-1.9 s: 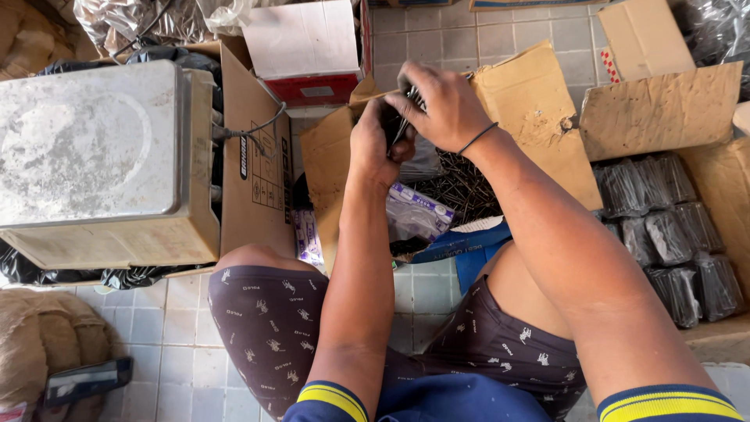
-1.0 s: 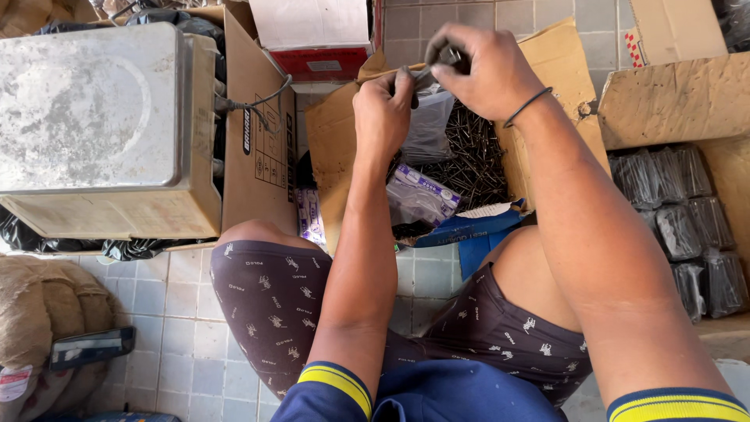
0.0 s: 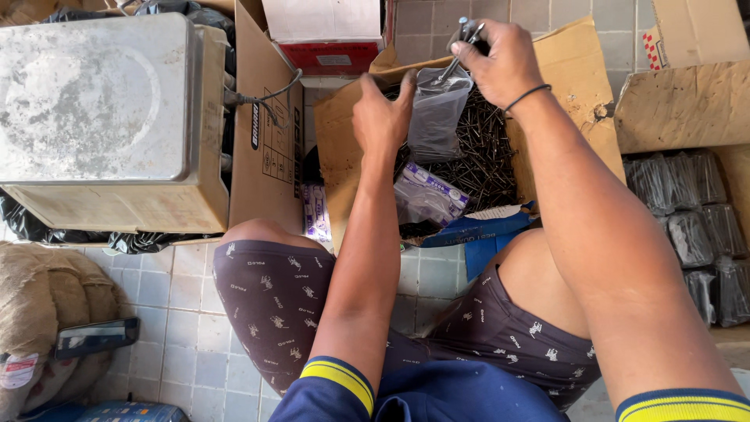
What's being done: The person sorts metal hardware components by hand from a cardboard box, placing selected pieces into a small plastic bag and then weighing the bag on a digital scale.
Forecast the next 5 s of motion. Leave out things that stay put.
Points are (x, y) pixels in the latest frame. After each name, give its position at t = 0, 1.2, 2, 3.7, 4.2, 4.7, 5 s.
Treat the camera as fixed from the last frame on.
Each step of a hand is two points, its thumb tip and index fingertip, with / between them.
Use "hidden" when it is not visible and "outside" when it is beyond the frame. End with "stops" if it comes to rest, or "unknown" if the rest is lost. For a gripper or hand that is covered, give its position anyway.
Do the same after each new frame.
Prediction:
small translucent plastic bag: (437, 115) (423, 134) (422, 151) (18, 269) (29, 258) outside outside
left hand: (415, 76)/(385, 89) (429, 99)/(429, 105) (416, 125)/(410, 129) unknown
right hand: (443, 41)/(447, 41) (428, 102)/(453, 90) (460, 112)/(457, 109) (206, 80)/(169, 77) unknown

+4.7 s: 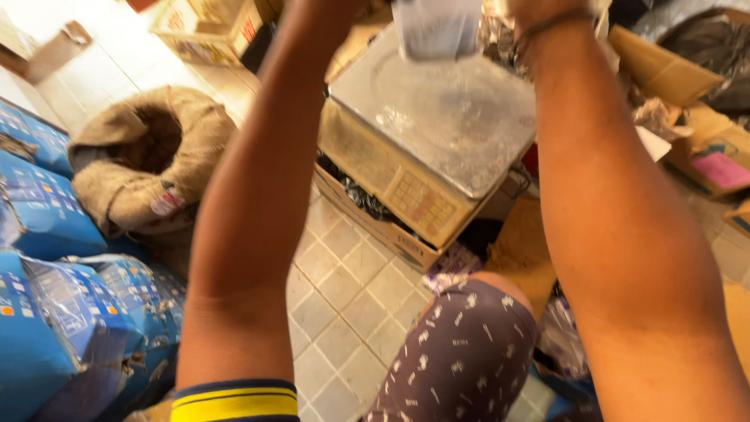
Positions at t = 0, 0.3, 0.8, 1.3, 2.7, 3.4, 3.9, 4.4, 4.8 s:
small translucent plastic bag: (437, 29) (452, 41) (461, 107) (457, 128) (493, 133) (479, 138) stops
left hand: outside (426, 10)/(427, 28) (450, 89)/(442, 97) (441, 132)/(428, 112) (490, 147)/(473, 134) (694, 343)/(683, 336) (619, 323)/(606, 318) (623, 312)/(610, 306) (640, 298)/(629, 292)
right hand: (500, 0)/outside (501, 11)/(516, 3) (486, 116)/(502, 103) (470, 145)/(503, 120) (508, 141)/(542, 95) (651, 323)/(650, 314) (587, 327)/(598, 314) (605, 327)/(605, 315) (642, 321)/(630, 309)

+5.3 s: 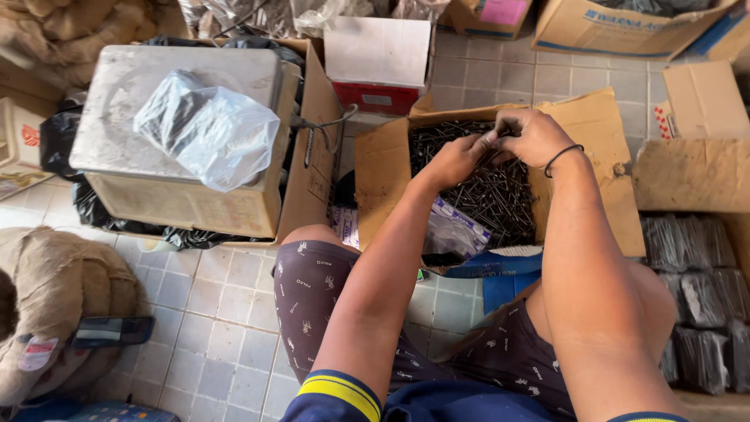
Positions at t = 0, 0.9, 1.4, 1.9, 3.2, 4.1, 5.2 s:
small translucent plastic bag: (207, 129) (207, 129) (207, 129) (207, 129) (179, 130) (198, 137) (198, 137)
handful of dark metal nails: (495, 143) (402, 115) (326, 95) (311, 131) hidden hidden hidden
left hand: (502, 137)/(499, 146) (416, 83)/(434, 100) (303, 74)/(322, 76) (312, 116)/(301, 107) (232, 161)/(231, 182) (331, 180)/(334, 177) (454, 162)/(450, 164)
right hand: (480, 151)/(479, 142) (400, 91)/(397, 87) (362, 123)/(358, 120) (337, 129)/(344, 143) (246, 133)/(246, 129) (331, 109)/(338, 103) (489, 180)/(493, 172)

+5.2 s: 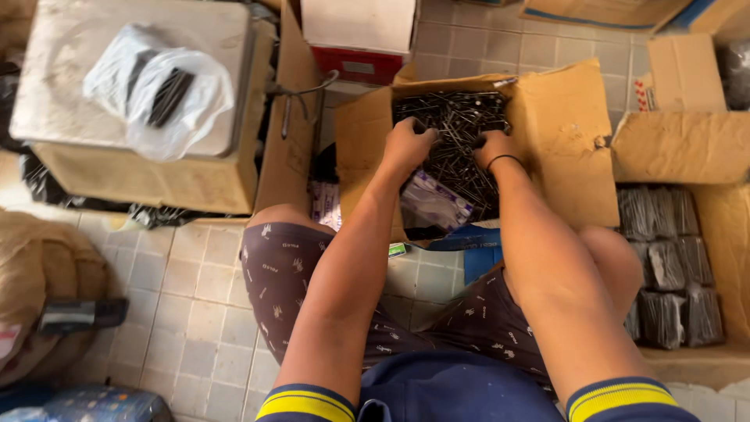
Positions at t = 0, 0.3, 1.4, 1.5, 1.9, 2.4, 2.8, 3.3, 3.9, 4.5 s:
small translucent plastic bag: (158, 91) (158, 91) (158, 91) (158, 91) (158, 91) (158, 91) (158, 91) (158, 91) (111, 86) (145, 104)
small bunch of metal nails: hidden hidden hidden (466, 110) (467, 84) (438, 87) (412, 65) (309, 77) hidden hidden
left hand: (434, 129)/(430, 133) (455, 141)/(448, 141) (449, 112)/(451, 108) (453, 112)/(450, 112) (458, 98)/(464, 120) (428, 76)/(443, 97) (399, 68)/(408, 65) (236, 123)/(182, 122) (160, 117)/(128, 113) (296, 144)/(277, 131)
right hand: (469, 149)/(472, 141) (447, 154)/(456, 139) (454, 128)/(453, 129) (466, 114)/(464, 114) (459, 73)/(462, 50) (432, 59)/(433, 47) (398, 73)/(406, 62) (313, 82)/(318, 69) (156, 106)/(174, 95) (244, 107)/(236, 102)

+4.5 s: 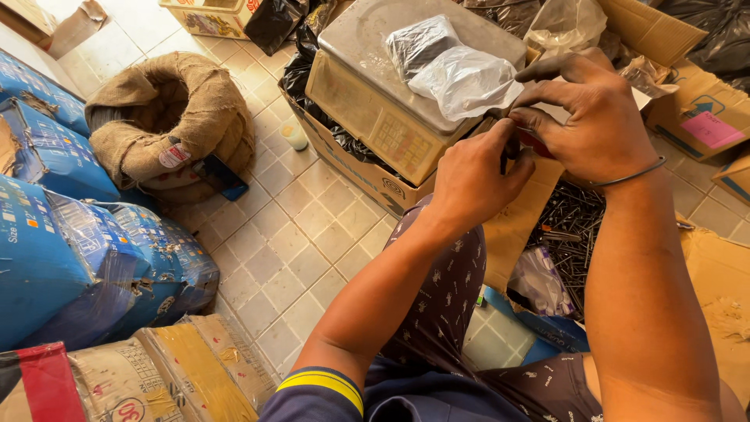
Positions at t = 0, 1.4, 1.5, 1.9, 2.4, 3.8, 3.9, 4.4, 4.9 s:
small translucent plastic bag: (455, 70) (535, 26) (610, 64) (681, 256) (615, 236) (609, 224) (621, 223) (606, 237) (603, 236)
left hand: (528, 161)/(516, 143) outside outside (658, 206)/(662, 197) (605, 213)/(608, 205) (628, 179)/(618, 175) (621, 219)/(609, 192) (612, 234)/(620, 223) (589, 209)/(621, 223)

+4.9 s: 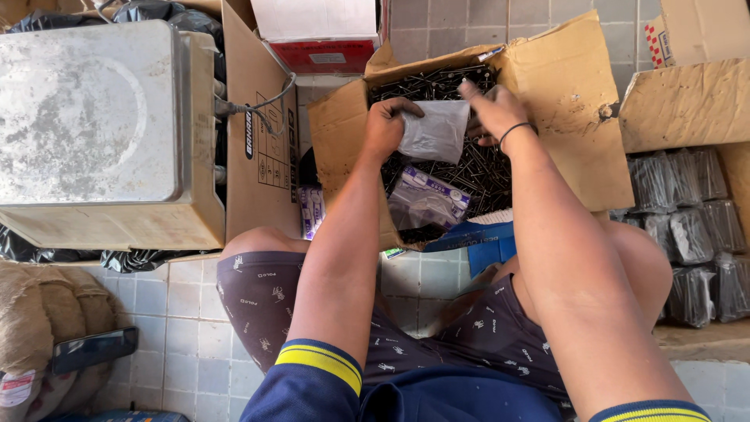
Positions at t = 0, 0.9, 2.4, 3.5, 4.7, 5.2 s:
small translucent plastic bag: (434, 130) (434, 129) (450, 118) (441, 129) (448, 119) (445, 121)
left hand: (407, 110)/(439, 104) (420, 109)/(419, 83) (447, 101)/(429, 90) (426, 86)/(428, 85) (423, 93)/(409, 100) (442, 95)/(428, 93)
right hand: (461, 89)/(476, 107) (437, 124)/(454, 106) (454, 112)/(471, 104) (439, 127)/(455, 117) (460, 82)/(464, 82) (445, 100)/(451, 100)

